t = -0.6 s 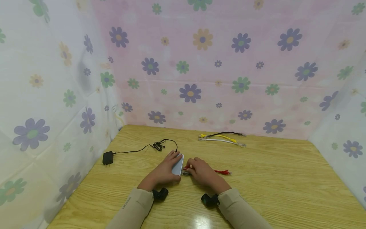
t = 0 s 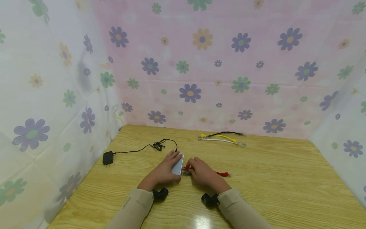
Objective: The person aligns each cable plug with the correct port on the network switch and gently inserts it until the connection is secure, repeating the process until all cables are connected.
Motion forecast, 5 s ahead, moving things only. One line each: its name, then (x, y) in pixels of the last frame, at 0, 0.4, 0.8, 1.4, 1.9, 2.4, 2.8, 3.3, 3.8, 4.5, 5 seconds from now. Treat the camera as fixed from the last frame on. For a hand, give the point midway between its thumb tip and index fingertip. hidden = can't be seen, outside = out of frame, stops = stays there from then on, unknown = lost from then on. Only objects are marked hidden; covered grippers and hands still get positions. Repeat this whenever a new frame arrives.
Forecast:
red network cable: (218, 173) (220, 173) (219, 172) (219, 173) (225, 176) (227, 177) (188, 169) (205, 169) stops
right hand: (184, 169) (184, 169) (184, 169) (183, 169) (183, 169) (183, 169) (183, 170) (186, 165) (192, 156) (195, 149) (197, 146)

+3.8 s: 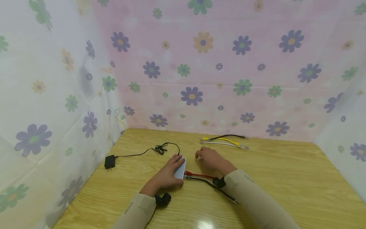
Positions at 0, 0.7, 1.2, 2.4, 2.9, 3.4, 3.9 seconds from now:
white network cable: (225, 143) (225, 143) (225, 143) (227, 145) (228, 147) (229, 149) (231, 152)
right hand: (194, 160) (197, 152) (199, 149) (202, 148) (203, 151) stops

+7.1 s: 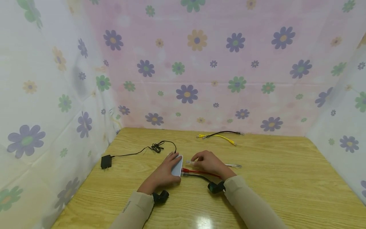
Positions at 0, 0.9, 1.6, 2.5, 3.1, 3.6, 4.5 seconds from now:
white network cable: (227, 165) (224, 168) (223, 167) (221, 167) stops

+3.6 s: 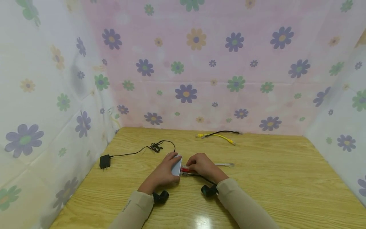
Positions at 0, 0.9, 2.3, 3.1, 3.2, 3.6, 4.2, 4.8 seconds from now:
white network cable: (217, 165) (217, 167) (205, 169) stops
right hand: (183, 167) (182, 167) (187, 162) (196, 152) (197, 150) (198, 142) (201, 138) (201, 138)

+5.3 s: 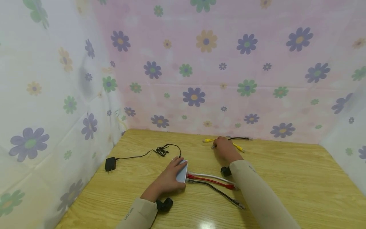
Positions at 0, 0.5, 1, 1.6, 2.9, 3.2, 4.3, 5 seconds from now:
black network cable: (233, 138) (236, 139) (239, 143) (241, 148) (235, 158) (235, 161) (231, 166) (230, 171)
right hand: (211, 148) (212, 146) (212, 145) (211, 148) (202, 155) (200, 155) (197, 164) (194, 167)

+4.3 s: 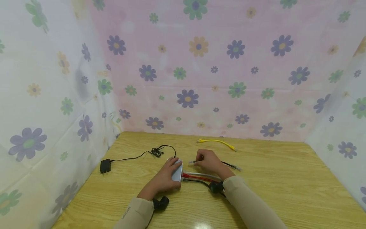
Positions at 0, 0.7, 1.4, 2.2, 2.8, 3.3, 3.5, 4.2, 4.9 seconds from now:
black network cable: (224, 163) (224, 165) (223, 168) (223, 169) (225, 170) (223, 170) (223, 171) (227, 173) (205, 166)
right hand: (192, 163) (189, 166) (187, 168) stops

